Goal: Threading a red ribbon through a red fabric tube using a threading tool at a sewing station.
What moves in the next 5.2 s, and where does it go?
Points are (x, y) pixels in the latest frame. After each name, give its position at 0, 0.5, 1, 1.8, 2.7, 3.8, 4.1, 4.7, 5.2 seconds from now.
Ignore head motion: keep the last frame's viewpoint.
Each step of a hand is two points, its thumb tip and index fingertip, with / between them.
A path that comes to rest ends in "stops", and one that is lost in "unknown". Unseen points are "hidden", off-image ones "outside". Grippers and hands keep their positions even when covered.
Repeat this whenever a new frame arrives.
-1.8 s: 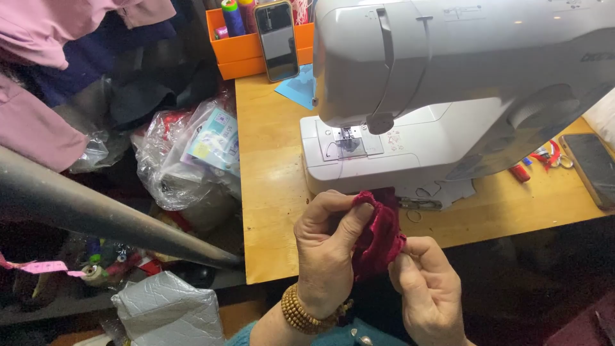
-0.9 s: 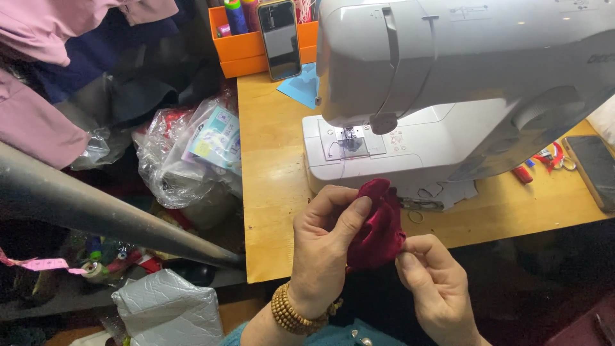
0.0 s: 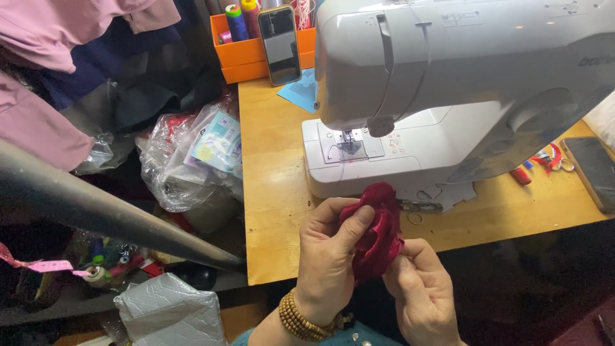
red velvet fabric piece with ribbon loop: (377, 233) (382, 243) (386, 243) (390, 242) (383, 238) (388, 234) (397, 241) (381, 237) (394, 237)
left hand: (368, 211)/(364, 206) (369, 209)/(378, 200) (378, 216)/(370, 218) (388, 222)/(373, 220) (369, 206)/(365, 202) (381, 208)/(381, 204) (400, 224)/(400, 206) (378, 203)/(380, 192) (388, 214)/(384, 213)
right hand: (400, 259)/(387, 255) (404, 266)/(390, 255) (400, 261)/(390, 256) (407, 258)/(393, 252) (407, 263)/(394, 259) (412, 258)/(401, 250) (413, 253)/(399, 250) (403, 258)/(391, 251) (415, 249)/(400, 246)

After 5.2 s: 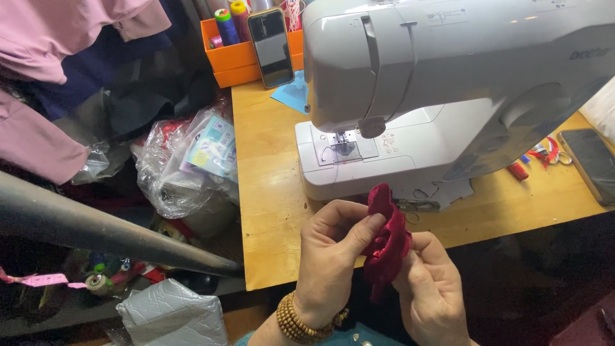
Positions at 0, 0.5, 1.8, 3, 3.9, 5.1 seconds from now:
red velvet fabric piece with ribbon loop: (387, 240) (379, 242) (371, 237) (367, 238) (375, 242) (370, 244)
left hand: (380, 218)/(376, 216) (365, 205)/(369, 213) (359, 208)/(356, 206) (351, 205)/(346, 214) (359, 207)/(361, 211) (323, 205)/(341, 170)
right hand: (409, 251)/(394, 248) (400, 263)/(386, 253) (396, 255)/(381, 251) (393, 260)/(379, 256) (394, 258)/(382, 250) (394, 253)/(371, 250)

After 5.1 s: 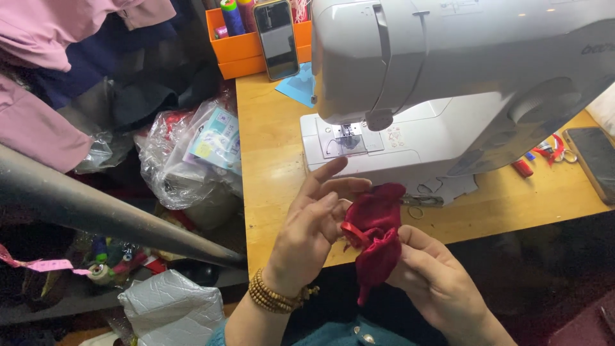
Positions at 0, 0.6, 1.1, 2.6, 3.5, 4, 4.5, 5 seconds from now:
red velvet fabric piece with ribbon loop: (376, 235) (393, 248) (388, 228) (375, 225) (368, 231) (362, 229) (370, 229) (368, 221)
flat metal threading tool: hidden hidden hidden hidden hidden (397, 248) (402, 244) (409, 240)
left hand: (330, 196)/(348, 161) (364, 214)/(360, 216) (366, 216)/(366, 200) (341, 195)/(359, 189) (336, 234)/(357, 196) (339, 218)/(343, 210) (361, 220)/(357, 205) (355, 215)/(343, 194)
right hand: (399, 246)/(376, 242) (395, 271)/(407, 276) (398, 254)/(389, 241) (414, 244)/(396, 244) (404, 244)/(403, 258) (404, 250)/(399, 258) (411, 247)/(401, 252) (418, 256)/(406, 253)

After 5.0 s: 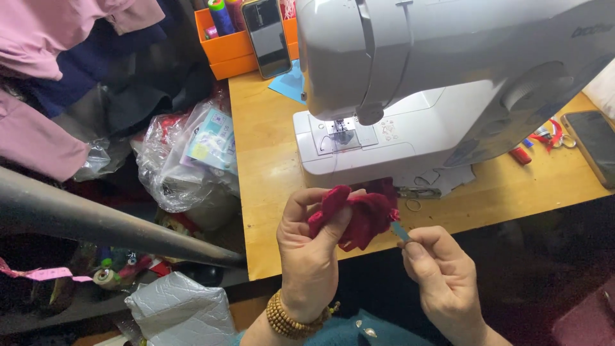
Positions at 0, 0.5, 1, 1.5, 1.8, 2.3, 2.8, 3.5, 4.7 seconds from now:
red velvet fabric piece with ribbon loop: (358, 216) (362, 215) (381, 219) (369, 226) (376, 229) (371, 223) (375, 222) (379, 219) (378, 209)
left hand: (344, 212)/(333, 191) (353, 206)/(359, 190) (356, 218)/(349, 219) (362, 215)/(358, 201) (373, 217)/(363, 209) (357, 209)/(347, 204) (373, 211)/(361, 204) (382, 218)/(366, 225) (376, 196)/(375, 185)
right hand: (411, 250)/(400, 247) (415, 239)/(407, 245) (423, 236)/(408, 231) (412, 245)/(403, 253) (411, 246)/(395, 242) (417, 244)/(406, 252) (413, 247)/(399, 248) (413, 242)/(398, 238) (412, 229)/(399, 229)

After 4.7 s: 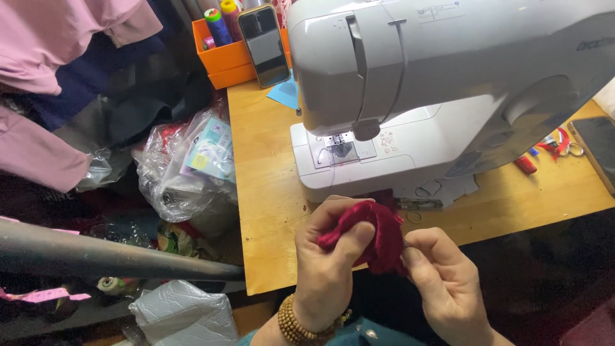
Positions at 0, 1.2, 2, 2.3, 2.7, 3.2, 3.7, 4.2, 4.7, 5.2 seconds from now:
red velvet fabric piece with ribbon loop: (373, 235) (369, 247) (363, 242) (372, 245) (364, 232) (374, 234) (374, 238) (365, 232) (363, 230) (373, 238)
left hand: (370, 224)/(369, 211) (376, 232)/(369, 216) (366, 229)/(353, 213) (379, 241)/(364, 230) (359, 216)/(352, 213) (372, 225)/(362, 223) (369, 226)/(359, 230) (353, 210)/(347, 206) (352, 212)/(349, 206) (384, 226)/(373, 226)
right hand: (409, 254)/(396, 252) (407, 272)/(390, 264) (398, 267)/(384, 263) (402, 262)/(388, 256) (399, 259)/(387, 254) (398, 248)/(382, 246) (398, 253)/(385, 245) (392, 256)/(380, 249) stops

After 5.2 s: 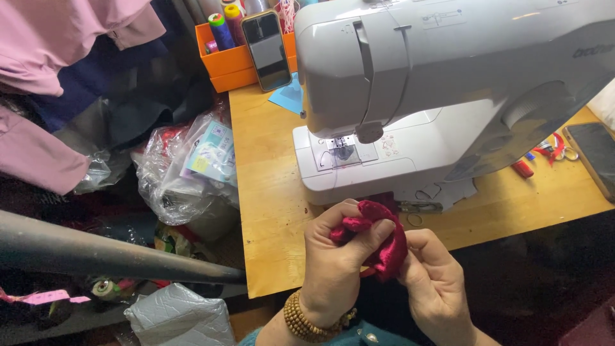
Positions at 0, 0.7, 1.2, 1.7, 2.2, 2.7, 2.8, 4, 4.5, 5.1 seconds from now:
red velvet fabric piece with ribbon loop: (378, 237) (376, 234) (368, 229) (379, 238) (380, 236) (376, 230) (375, 231) (385, 226) (369, 227) (363, 232)
left hand: (390, 225)/(379, 225) (374, 217)/(370, 215) (364, 209)/(358, 201) (390, 223)/(385, 218) (383, 220)/(378, 213) (376, 212)/(367, 208) (377, 211)/(367, 210) (391, 222)/(378, 195) (364, 212)/(362, 204) (350, 212)/(351, 200)
right hand: (400, 254)/(387, 250) (398, 247)/(386, 245) (397, 254)/(384, 253) (397, 252)/(384, 247) (397, 245)/(387, 242) (400, 251)/(387, 241) (400, 250)/(387, 242) (407, 237)/(393, 237) (399, 246)/(385, 247) (411, 241)/(405, 244)

